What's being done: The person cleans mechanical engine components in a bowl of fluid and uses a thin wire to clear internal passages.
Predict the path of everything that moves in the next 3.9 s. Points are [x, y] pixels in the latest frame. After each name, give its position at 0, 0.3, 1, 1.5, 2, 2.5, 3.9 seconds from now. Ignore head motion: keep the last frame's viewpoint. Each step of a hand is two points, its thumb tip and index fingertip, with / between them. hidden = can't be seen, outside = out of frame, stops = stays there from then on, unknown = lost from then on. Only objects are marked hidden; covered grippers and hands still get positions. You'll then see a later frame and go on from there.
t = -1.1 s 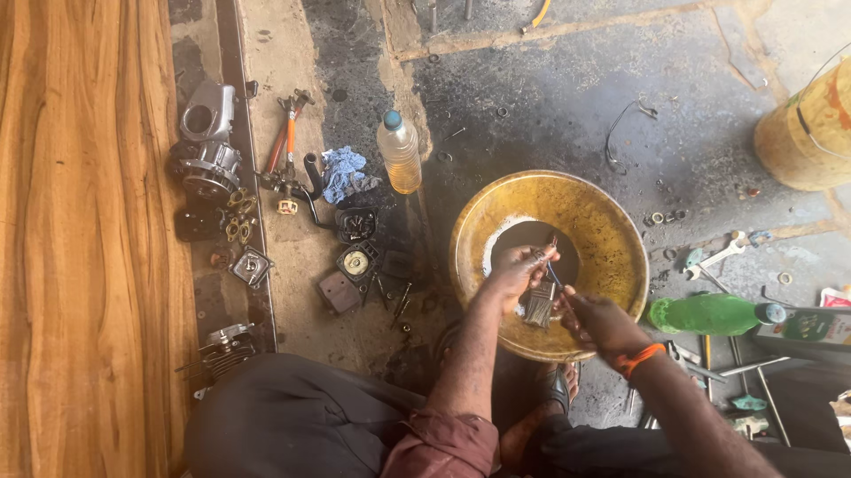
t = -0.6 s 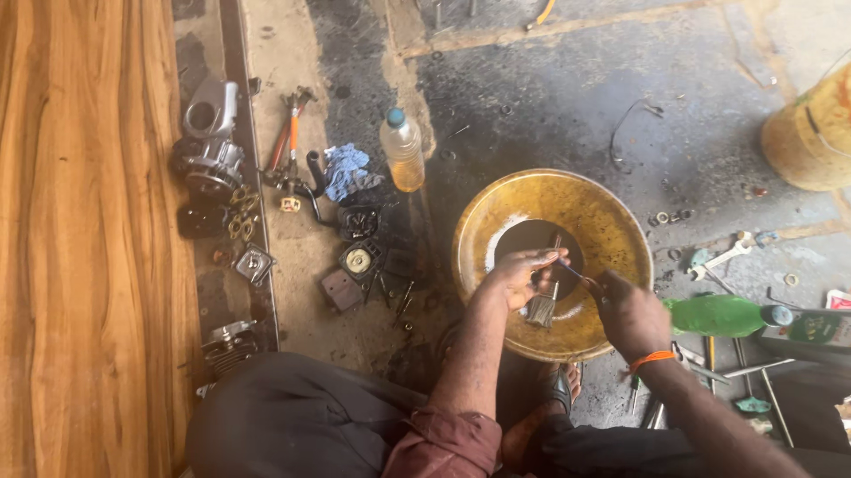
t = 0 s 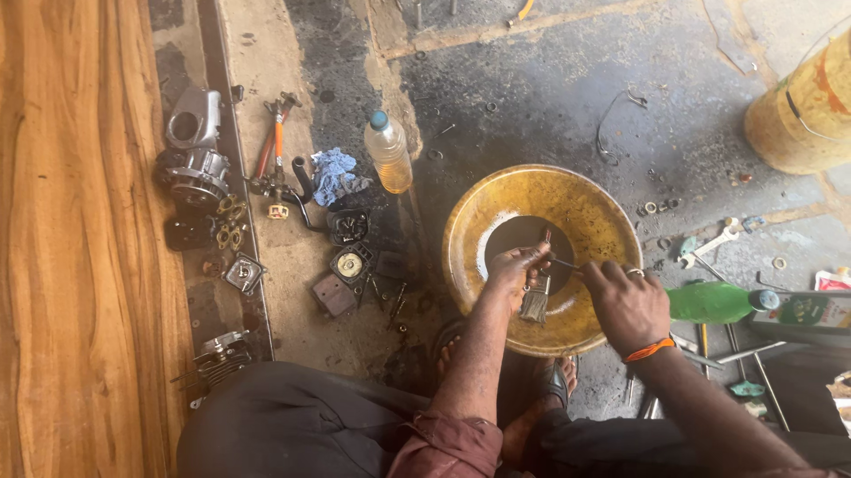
green plastic bottle: [711, 303] [711, 303] [711, 303] [713, 304] [809, 279] [709, 314] [663, 320]
thin blue and red pick tool: [574, 268] [561, 280] [556, 291] stops
bunch of small metal parts: [539, 260] [535, 259] [515, 261] [534, 256] [523, 270] [536, 265] [519, 258]
left hand: [547, 253]/[545, 257] [545, 254]/[551, 247] [511, 246]/[525, 240] [517, 227]/[557, 222] [512, 243]/[533, 238] [526, 249]/[540, 247] [514, 232]/[528, 233]
right hand: [583, 288]/[595, 288] [574, 288]/[562, 298] [644, 315]/[627, 319] [730, 306]/[668, 315] [795, 259]/[765, 238] [633, 301]/[663, 257] [660, 304]/[722, 262]

